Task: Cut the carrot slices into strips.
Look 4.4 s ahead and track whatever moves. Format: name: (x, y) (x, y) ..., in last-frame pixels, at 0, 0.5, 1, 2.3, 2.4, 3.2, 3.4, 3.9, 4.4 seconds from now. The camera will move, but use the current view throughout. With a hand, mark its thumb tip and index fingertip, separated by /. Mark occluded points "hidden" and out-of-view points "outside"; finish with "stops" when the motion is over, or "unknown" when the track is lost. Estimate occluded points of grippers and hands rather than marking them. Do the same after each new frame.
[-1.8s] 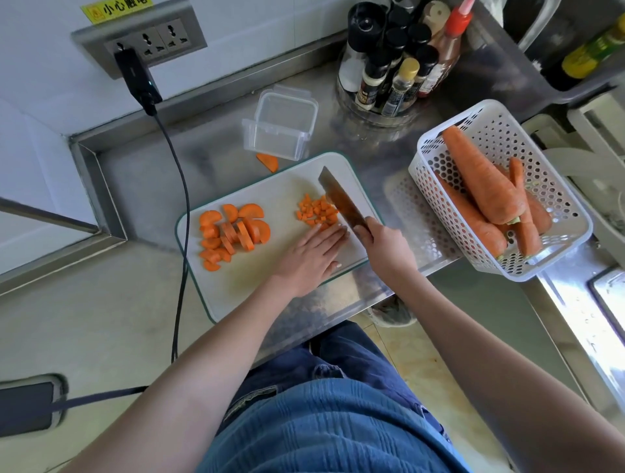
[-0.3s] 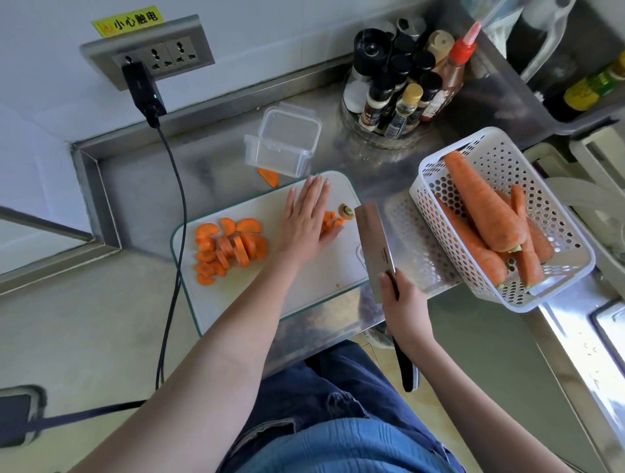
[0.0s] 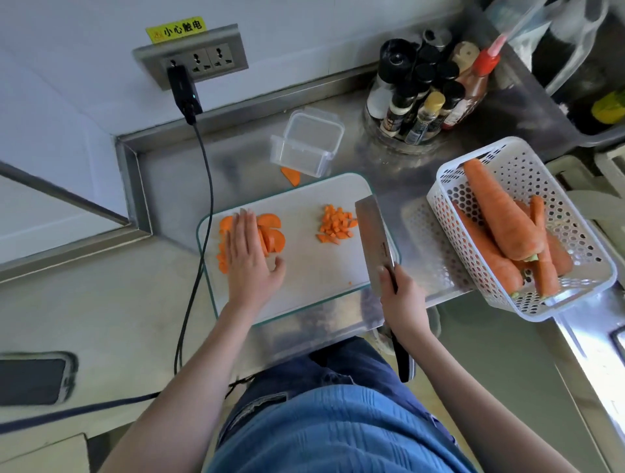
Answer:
cleaver with black handle: (378, 254) (359, 243) (350, 242) (350, 246) (351, 249) (347, 250) (349, 248) (349, 244) (333, 243)
stack of carrot pieces: (264, 240) (266, 243) (287, 277) (297, 273) stops
half-moon carrot slice: hidden hidden hidden (259, 251) (259, 251) (259, 251) (266, 249) (284, 245) (287, 272)
left hand: (276, 255)/(251, 215) (268, 263)/(262, 233) (297, 284)/(272, 265) (296, 286)/(301, 271) (298, 291)/(305, 273) (295, 282)/(302, 260) (288, 262)/(281, 237) (281, 248)/(280, 240) (292, 271)/(280, 271)
right hand: (382, 268)/(382, 285) (364, 259)/(366, 274) (356, 258)/(357, 275) (356, 261)/(357, 277) (357, 265)/(359, 280) (354, 265)/(357, 282) (355, 264)/(358, 281) (355, 259)/(357, 277) (342, 258)/(344, 271)

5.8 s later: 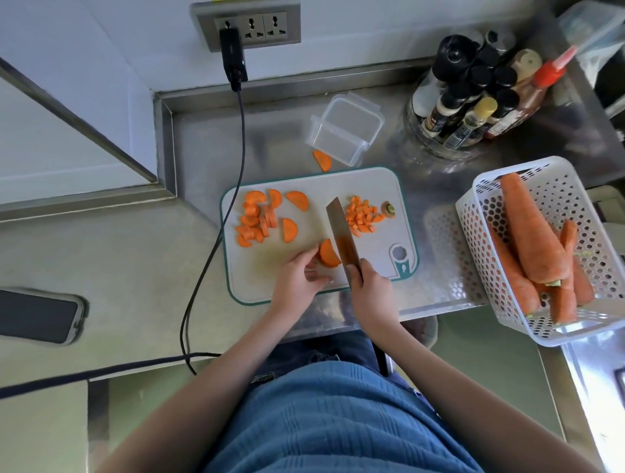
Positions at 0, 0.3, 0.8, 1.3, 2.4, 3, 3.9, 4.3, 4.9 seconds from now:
cleaver with black handle: (346, 245) (338, 245) (352, 236) (336, 235) (334, 232) (326, 230) (324, 232) (330, 230) (333, 238)
left hand: (330, 277)/(321, 244) (324, 256)/(322, 243) (324, 250)/(321, 239) (322, 247)/(326, 245) (319, 249)/(322, 253) (309, 261)/(323, 256) (314, 254)/(325, 249) (318, 237)/(326, 237) (308, 213)/(340, 229)
right hand: (352, 264)/(354, 279) (344, 266)/(345, 282) (356, 257)/(355, 275) (340, 257)/(341, 272) (338, 255)/(339, 273) (331, 256)/(333, 270) (331, 254)/(337, 268) (336, 251)/(336, 255) (340, 239)/(333, 260)

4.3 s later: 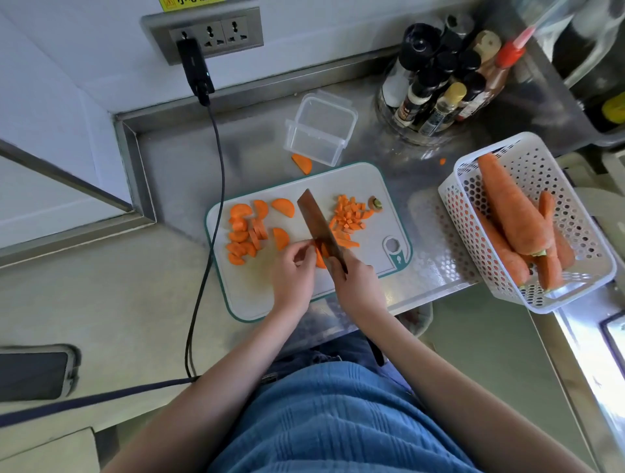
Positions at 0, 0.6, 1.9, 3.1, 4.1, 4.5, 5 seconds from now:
cleaver with black handle: (323, 234) (328, 242) (396, 233) (392, 256) (392, 251) (377, 250) (392, 239)
stack of carrot pieces: (321, 256) hidden (330, 259) (323, 266) (331, 271) stops
left hand: (312, 244)/(321, 242) (298, 221)/(333, 232) (325, 276)/(320, 239) (318, 276)/(318, 251) (320, 248)/(345, 234) (327, 256)/(331, 229) (336, 259)/(342, 242)
right hand: (333, 255)/(332, 258) (336, 242)/(332, 264) (400, 239)/(394, 251) (397, 264)/(393, 276) (398, 264)/(397, 278) (396, 282)/(410, 279) (394, 260)/(401, 277)

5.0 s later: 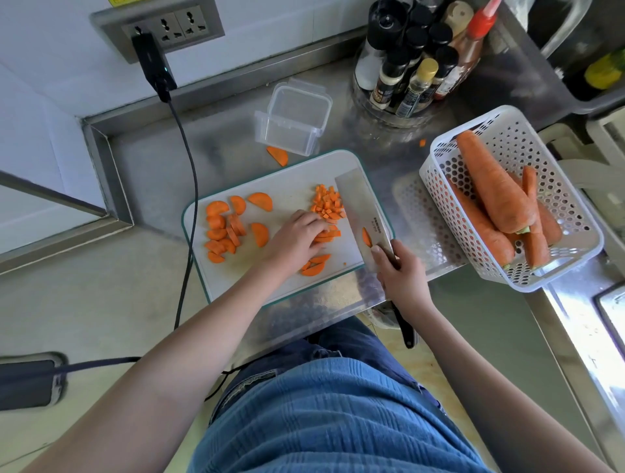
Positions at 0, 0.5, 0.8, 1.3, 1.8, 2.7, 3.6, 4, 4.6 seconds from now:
cleaver with black handle: (370, 226) (372, 226) (348, 226) (333, 238) (320, 237) (345, 243) (321, 240) (314, 234) (324, 234)
stack of carrot pieces: (314, 261) (308, 256) (304, 257) (306, 259) (300, 255) (299, 252) (303, 251) (299, 254) hidden
left hand: (318, 250)/(322, 233) (308, 255)/(306, 231) (279, 261)/(281, 246) (305, 288)/(288, 246) (299, 277)/(297, 264) (286, 267)/(288, 256) (308, 268)/(296, 234) (308, 269)/(294, 242) (311, 252)/(317, 228)
right hand: (373, 248)/(381, 264) (378, 245)/(382, 257) (358, 250)/(369, 266) (344, 262)/(354, 277) (331, 263)/(341, 279) (351, 266)/(359, 284) (327, 270)/(329, 280) (321, 260)/(328, 274) (330, 255)/(334, 271)

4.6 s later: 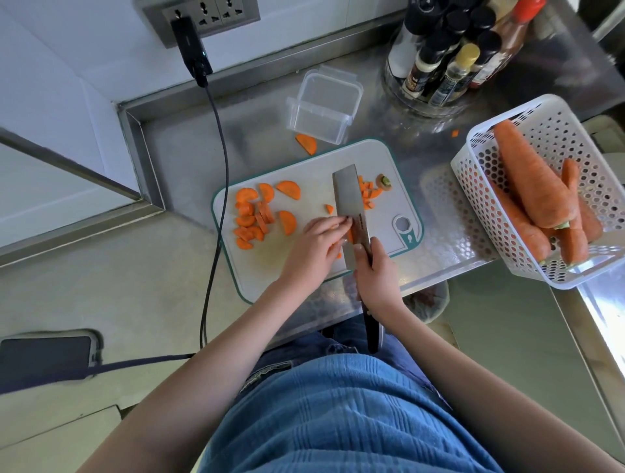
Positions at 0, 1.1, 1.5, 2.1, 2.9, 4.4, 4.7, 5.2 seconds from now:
cleaver with black handle: (353, 223) (383, 222) (392, 224) (354, 228) (324, 213) (327, 214) (335, 205) (328, 210)
left hand: (340, 241)/(346, 217) (329, 211)/(327, 202) (338, 191)/(340, 185) (330, 259)/(320, 223) (321, 257)/(321, 245) (316, 252)/(318, 241) (324, 247)/(324, 238) (318, 247)/(315, 238)
right hand: (358, 245)/(362, 261) (387, 241)/(392, 259) (395, 241)/(402, 261) (360, 251)/(366, 265) (343, 254)/(340, 253) (333, 239)/(338, 245) (341, 232)/(345, 244) (334, 238)/(340, 244)

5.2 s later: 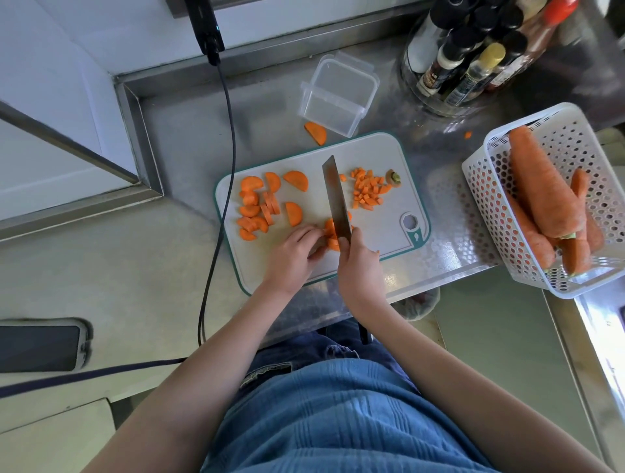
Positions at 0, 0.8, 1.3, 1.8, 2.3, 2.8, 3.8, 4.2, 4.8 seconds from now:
cleaver with black handle: (338, 206) (347, 214) (332, 210) (352, 210) (350, 210) (328, 223) (405, 212) (411, 213) (388, 199)
stack of carrot pieces: (332, 235) (332, 234) (332, 231) (335, 232) (335, 232) (349, 226) (365, 217) (360, 207) (364, 207)
left hand: (324, 244)/(322, 234) (324, 248)/(321, 232) (316, 253)/(312, 235) (322, 256)/(327, 232) (315, 252)/(325, 226) (293, 237)/(295, 232) (362, 259)/(379, 234) (323, 249)/(342, 229) (347, 220)/(347, 219)
right hand: (343, 236)/(348, 242) (350, 240)/(351, 251) (339, 239)/(343, 249) (354, 232)/(355, 247) (355, 231)/(357, 248) (340, 247)/(343, 260) (410, 230)/(410, 247) (410, 234)/(408, 250) (392, 223)/(391, 240)

